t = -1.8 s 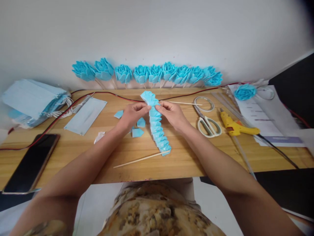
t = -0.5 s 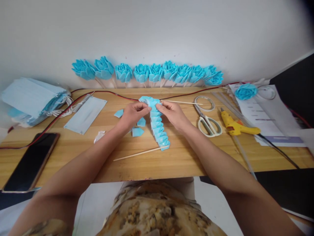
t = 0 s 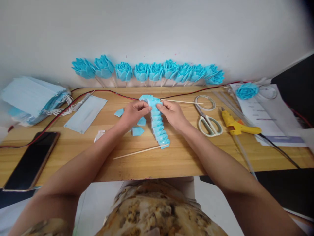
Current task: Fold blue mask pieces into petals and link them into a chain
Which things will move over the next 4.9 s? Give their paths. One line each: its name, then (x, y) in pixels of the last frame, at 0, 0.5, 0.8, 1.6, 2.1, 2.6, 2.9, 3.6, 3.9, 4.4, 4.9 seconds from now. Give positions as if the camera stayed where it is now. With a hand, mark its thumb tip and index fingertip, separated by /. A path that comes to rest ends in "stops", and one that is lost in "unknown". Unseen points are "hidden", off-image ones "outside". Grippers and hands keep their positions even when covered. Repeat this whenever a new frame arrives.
blue petal chain attached to a wooden skewer: (156, 119) (157, 120) (156, 116) (156, 117) (157, 117) (157, 117) (156, 117) (158, 116) (157, 116) (157, 117) (156, 112)
left hand: (155, 108)/(147, 114) (151, 104)/(146, 111) (149, 104)/(148, 112) (156, 108)/(150, 115) (155, 108)/(150, 114) (153, 111)/(149, 117) (153, 110)/(150, 116) (151, 102)/(151, 112) (155, 109)/(150, 115) (155, 109)/(149, 115) (151, 102)/(148, 111)

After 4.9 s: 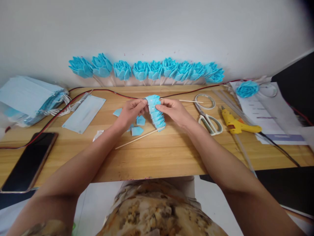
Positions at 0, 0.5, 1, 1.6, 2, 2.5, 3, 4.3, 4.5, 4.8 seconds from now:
blue petal chain attached to a wooden skewer: (155, 111) (156, 112) (154, 108) (155, 107) (154, 106) (153, 103) stops
left hand: (150, 101)/(147, 111) (152, 108)/(149, 113) (151, 104)/(146, 110) (151, 106)/(148, 113) (154, 108)/(147, 114) (150, 103)/(145, 111) (152, 108)/(148, 112) stops
right hand: (155, 107)/(158, 110) (155, 105)/(158, 110) (155, 106)/(156, 110) (157, 101)/(158, 110) (155, 104)/(159, 110) (156, 103)/(159, 109) (158, 101)/(158, 110) (159, 98)/(159, 110) (154, 105)/(158, 111) (158, 100)/(158, 111)

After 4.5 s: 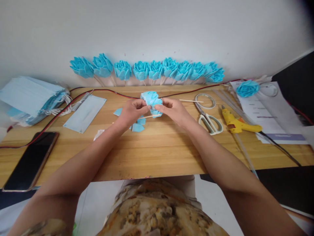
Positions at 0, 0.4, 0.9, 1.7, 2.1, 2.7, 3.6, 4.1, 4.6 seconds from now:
blue petal chain attached to a wooden skewer: (153, 101) (152, 102) (152, 100) (153, 101) (156, 103) (159, 100) (159, 106) (160, 119) (162, 121)
left hand: (152, 107)/(148, 111) (151, 106)/(145, 111) (152, 107)/(147, 113) (152, 109)/(147, 114) (156, 114)/(152, 118) (157, 113)/(158, 111) (159, 124)/(159, 124) (163, 143)/(168, 146) (164, 144)/(169, 148)
right hand: (154, 105)/(158, 111) (159, 99)/(158, 110) (158, 102)/(161, 110) (161, 103)/(160, 110) (161, 102)/(159, 105) (166, 100)/(166, 102) (168, 106)/(168, 110) (163, 103)/(160, 106) (147, 99)/(144, 101)

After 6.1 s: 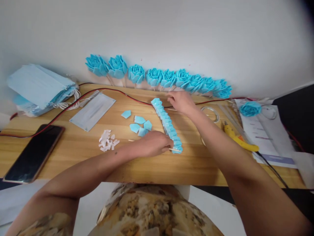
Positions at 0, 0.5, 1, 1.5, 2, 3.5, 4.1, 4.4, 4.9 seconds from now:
flat pale face mask: (93, 111) (93, 111) (101, 109) (104, 118) stops
folded blue petal with white tape: (148, 125) (148, 125) (148, 125) (148, 125) (148, 125) (148, 125) (150, 126) (153, 118) (161, 121)
left hand: (168, 148)/(169, 151) (149, 136)/(150, 136) (94, 110)/(97, 109) (90, 101)/(87, 100) (86, 102)/(81, 104) (142, 118)/(137, 121) (149, 129)/(145, 127) (150, 118)/(148, 121) (156, 118)/(155, 123)
right hand: (169, 99)/(164, 97) (168, 100)/(167, 100) (173, 115)/(168, 114) (179, 118)/(173, 118) (178, 119)/(173, 119) (175, 121)/(171, 121) (176, 121)/(171, 120) (176, 120)/(171, 119) (163, 121)/(165, 126)

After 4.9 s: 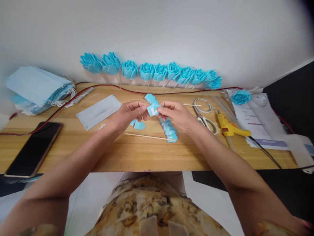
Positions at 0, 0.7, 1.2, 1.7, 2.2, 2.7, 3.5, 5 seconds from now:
left hand: (148, 106)/(148, 112) (148, 112)/(142, 117) (147, 110)/(144, 114) (147, 115)/(150, 114) (147, 116)/(148, 119) (145, 116)/(148, 119) (105, 125)/(102, 131) (150, 108)/(145, 114)
right hand: (156, 109)/(158, 115) (153, 112)/(153, 117) (153, 117)/(154, 118) (153, 115)/(155, 118) (152, 117)/(154, 120) (152, 117)/(155, 120) (153, 114)/(156, 116) (154, 112)/(156, 116)

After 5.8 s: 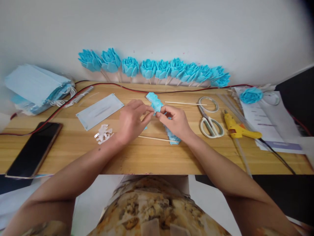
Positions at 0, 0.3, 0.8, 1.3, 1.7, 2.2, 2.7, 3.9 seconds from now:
left hand: (152, 111)/(153, 112) (152, 113)/(153, 113) (149, 114)/(151, 118) (150, 104)/(149, 107) (155, 115)/(149, 117) (152, 111)/(147, 117) (150, 112)/(152, 114) (151, 113)/(154, 114)

